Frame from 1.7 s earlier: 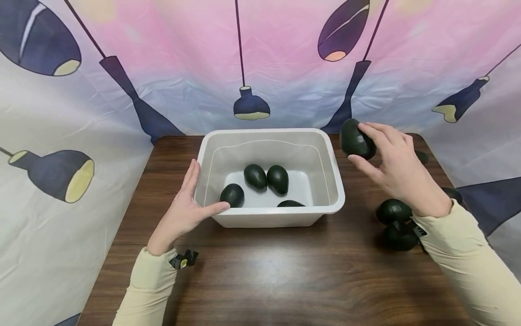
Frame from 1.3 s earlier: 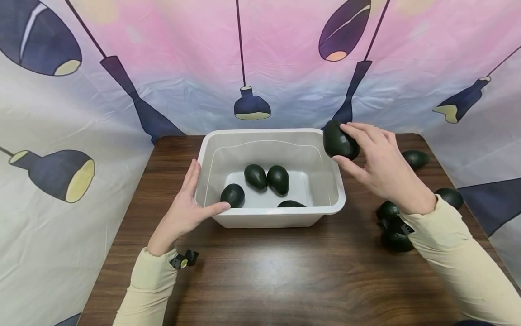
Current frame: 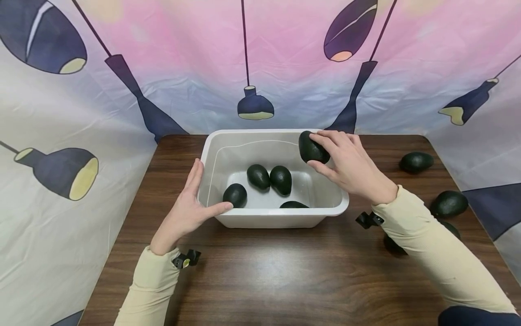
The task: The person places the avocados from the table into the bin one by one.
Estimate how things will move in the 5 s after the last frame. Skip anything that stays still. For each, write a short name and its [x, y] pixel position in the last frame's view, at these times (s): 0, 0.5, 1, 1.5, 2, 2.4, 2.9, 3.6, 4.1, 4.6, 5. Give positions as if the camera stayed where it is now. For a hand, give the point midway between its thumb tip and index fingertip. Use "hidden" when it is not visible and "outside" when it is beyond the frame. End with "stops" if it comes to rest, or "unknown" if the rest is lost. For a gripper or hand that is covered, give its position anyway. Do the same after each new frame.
dark green avocado: [314, 149] [301, 190] stops
dark green avocado: [449, 205] [449, 205] [449, 205] [449, 205] [449, 205] [449, 205] [453, 205] [449, 203] [448, 203] [452, 195] [447, 178]
right hand: [304, 150] [309, 151] [343, 152] [414, 158] [464, 183] [461, 195] [456, 192] [447, 192] [446, 193] [449, 187] [442, 172]

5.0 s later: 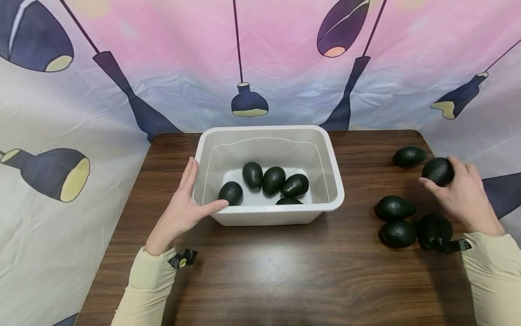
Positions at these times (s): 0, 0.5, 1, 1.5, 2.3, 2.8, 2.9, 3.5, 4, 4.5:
dark green avocado: [439, 172] [419, 153] [383, 140] [345, 136] [310, 147] [295, 169] stops
right hand: [434, 166] [413, 147] [373, 138] [336, 135] [303, 139] [319, 138] [324, 138] [366, 144] [395, 168] [395, 188]

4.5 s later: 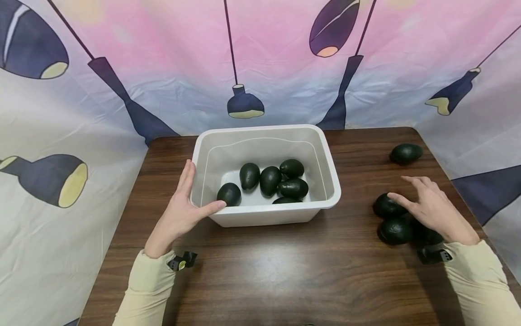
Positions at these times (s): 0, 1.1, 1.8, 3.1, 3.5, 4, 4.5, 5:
dark green avocado: [392, 206] [391, 206] [391, 206] [381, 157] [358, 144] [325, 147] [296, 165] [303, 169]
right hand: [392, 185] [382, 198] [382, 199] [374, 155] [349, 144] [316, 146] [308, 142] [349, 136]

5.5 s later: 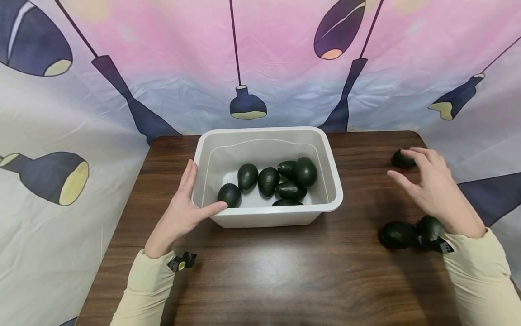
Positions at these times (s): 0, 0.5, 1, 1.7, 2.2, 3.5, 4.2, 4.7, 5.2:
dark green avocado: [431, 231] [431, 231] [433, 232] [436, 224] [438, 217] [336, 153] [302, 152] [289, 153] [255, 199]
right hand: [393, 162] [407, 197] [429, 215] unknown

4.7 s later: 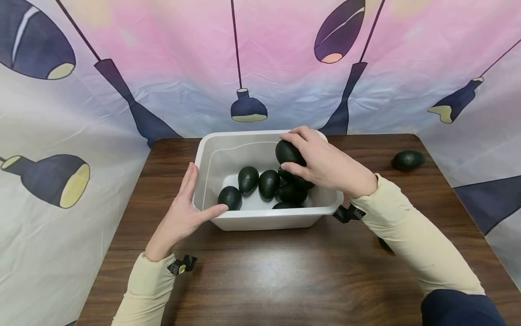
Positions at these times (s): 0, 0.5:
dark green avocado: [291, 156] [256, 202]
right hand: [276, 150] [295, 145]

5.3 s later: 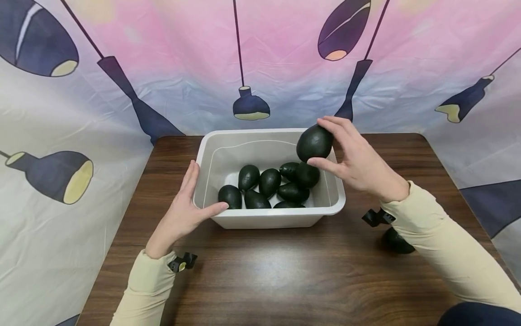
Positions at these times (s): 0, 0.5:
dark green avocado: [315, 144] [296, 154]
right hand: [309, 142] [289, 152]

